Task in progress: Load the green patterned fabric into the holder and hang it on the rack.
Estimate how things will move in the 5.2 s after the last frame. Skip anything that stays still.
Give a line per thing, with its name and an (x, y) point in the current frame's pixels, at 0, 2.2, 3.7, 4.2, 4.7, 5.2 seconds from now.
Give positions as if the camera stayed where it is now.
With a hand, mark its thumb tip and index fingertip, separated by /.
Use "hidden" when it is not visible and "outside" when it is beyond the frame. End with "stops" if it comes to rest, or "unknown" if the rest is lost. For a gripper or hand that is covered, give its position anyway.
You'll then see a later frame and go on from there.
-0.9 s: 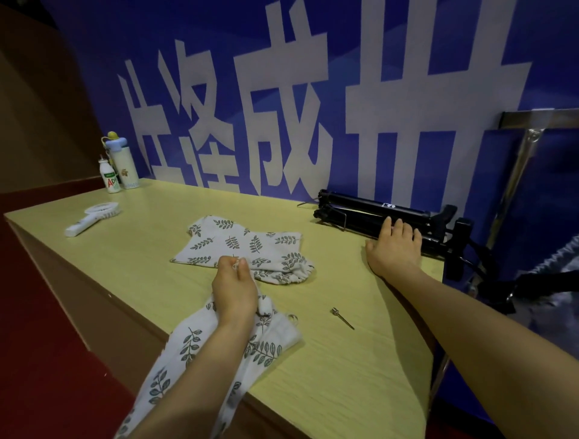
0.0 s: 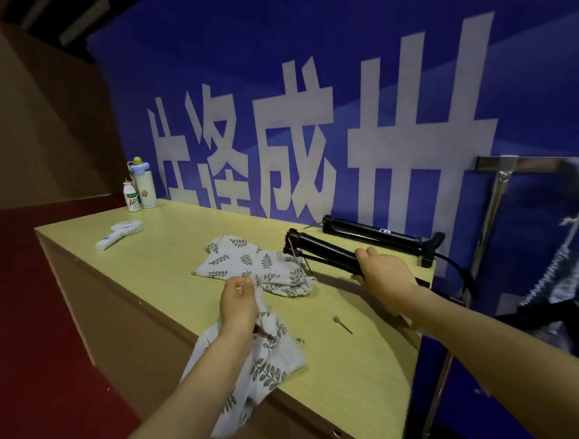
white leaf-patterned drawstring bag: (258, 362) (176, 408) outside hidden hidden hidden
black hand pump: (362, 265) (123, 289) (249, 311) hidden hidden hidden
left hand: (246, 275)/(251, 284) (96, 297)/(111, 278) (235, 284)/(248, 285) outside outside outside
right hand: (352, 272)/(353, 252) (147, 280)/(160, 245) (314, 224)/(299, 209) outside outside outside

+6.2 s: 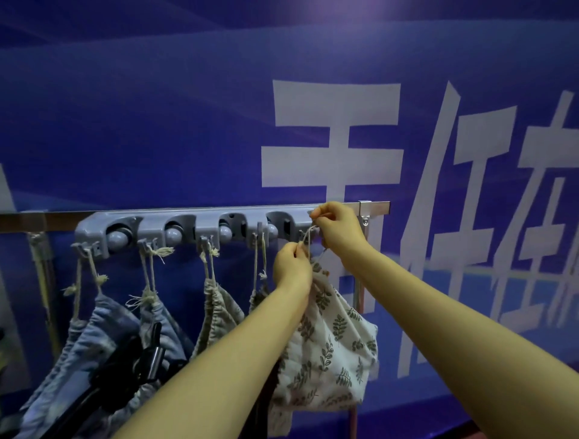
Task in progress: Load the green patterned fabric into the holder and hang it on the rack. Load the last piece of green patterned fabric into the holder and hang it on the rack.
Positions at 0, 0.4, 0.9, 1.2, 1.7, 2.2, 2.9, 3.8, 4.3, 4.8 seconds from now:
white leaf-patterned drawstring bag: (327, 348) (326, 348) (269, 428) (269, 428) hidden hidden hidden hidden hidden hidden
black hand pump: hidden (294, 398) outside outside hidden hidden hidden hidden hidden hidden
left hand: (298, 243)/(312, 253) (305, 253)/(317, 262) (240, 272)/(254, 292) outside unknown
right hand: (321, 219)/(311, 217) (314, 239)/(310, 237) (246, 263)/(252, 255) outside unknown

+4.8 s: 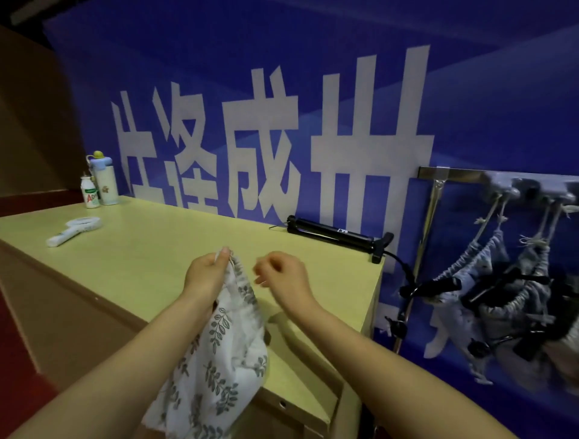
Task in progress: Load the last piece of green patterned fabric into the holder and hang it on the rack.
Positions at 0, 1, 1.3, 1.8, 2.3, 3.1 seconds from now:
white leaf-patterned drawstring bag: (222, 358) (252, 305) (252, 305) (236, 309) (206, 316) (182, 327)
black hand pump: (337, 236) (337, 236) (329, 241) (298, 249) (281, 235) (277, 256)
left hand: (227, 245)/(227, 269) (259, 236)/(256, 254) (257, 236)/(256, 254) (218, 241)/(219, 242) (196, 214)/(204, 238) (173, 209)/(178, 233)
right hand: (262, 263)/(258, 277) (317, 232)/(330, 219) (305, 238)/(321, 235) (274, 247)/(286, 241) (258, 229)/(273, 227) (242, 252)/(266, 247)

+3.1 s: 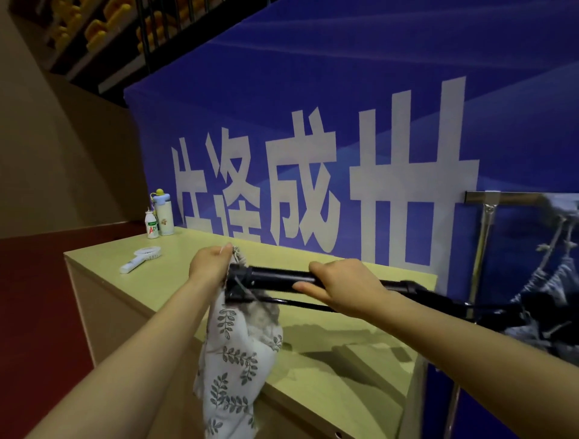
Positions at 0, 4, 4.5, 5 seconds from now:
white leaf-patterned drawstring bag: (235, 353) outside outside outside
black hand pump: (326, 285) (316, 353) (547, 410) outside
right hand: (293, 281)/(314, 276) (335, 295)/(330, 299) unknown

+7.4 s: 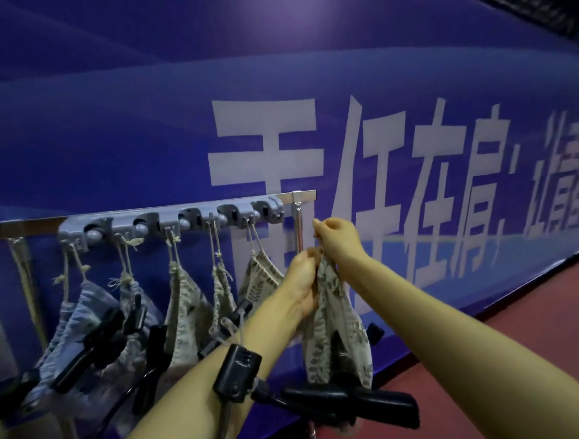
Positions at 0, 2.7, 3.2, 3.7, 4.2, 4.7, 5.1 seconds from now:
white leaf-patterned drawstring bag: (261, 279) (246, 328) (222, 337) (233, 324) (260, 293) stops
white leaf-patterned drawstring bag: (337, 330) (324, 332) (313, 331) (341, 328) (286, 319) (302, 309) (290, 294)
black hand pump: hidden (269, 300) (241, 293) (249, 318) (253, 304) stops
black hand pump: (344, 398) (352, 280) (360, 262) (315, 273) (294, 273) (297, 279) (274, 312)
left hand: (326, 251)/(339, 251) (251, 304)/(256, 301) (227, 294)/(228, 285) (241, 311)/(250, 304) (266, 245)/(277, 246) (271, 235)/(274, 236) (275, 228)/(281, 231)
right hand: (314, 219)/(313, 235) (340, 279)/(350, 280) (342, 253)/(349, 259) (327, 268)/(328, 272) (297, 257)/(300, 264) (307, 259)/(306, 263) (276, 239)/(275, 246)

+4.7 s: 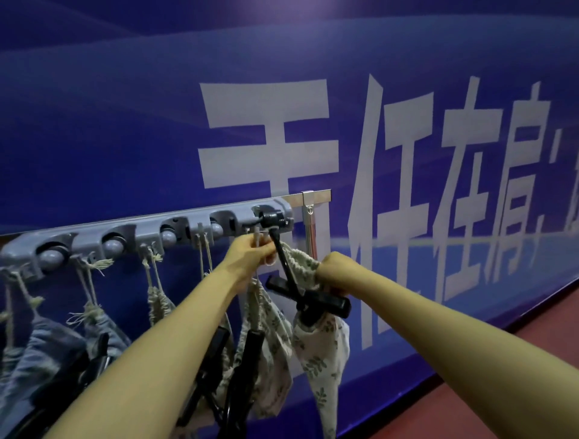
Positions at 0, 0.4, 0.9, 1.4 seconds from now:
white leaf-patterned drawstring bag: (321, 344) (305, 324) (306, 319) (326, 330)
black hand pump: (312, 303) (284, 350) (294, 349) (321, 344)
left hand: (279, 248)/(281, 249) (282, 239)/(290, 243) (279, 223)/(285, 227) (281, 227)/(281, 211)
right hand: (324, 277)/(324, 283) (284, 252)/(284, 261) (302, 238)/(296, 244) (290, 205)/(284, 209)

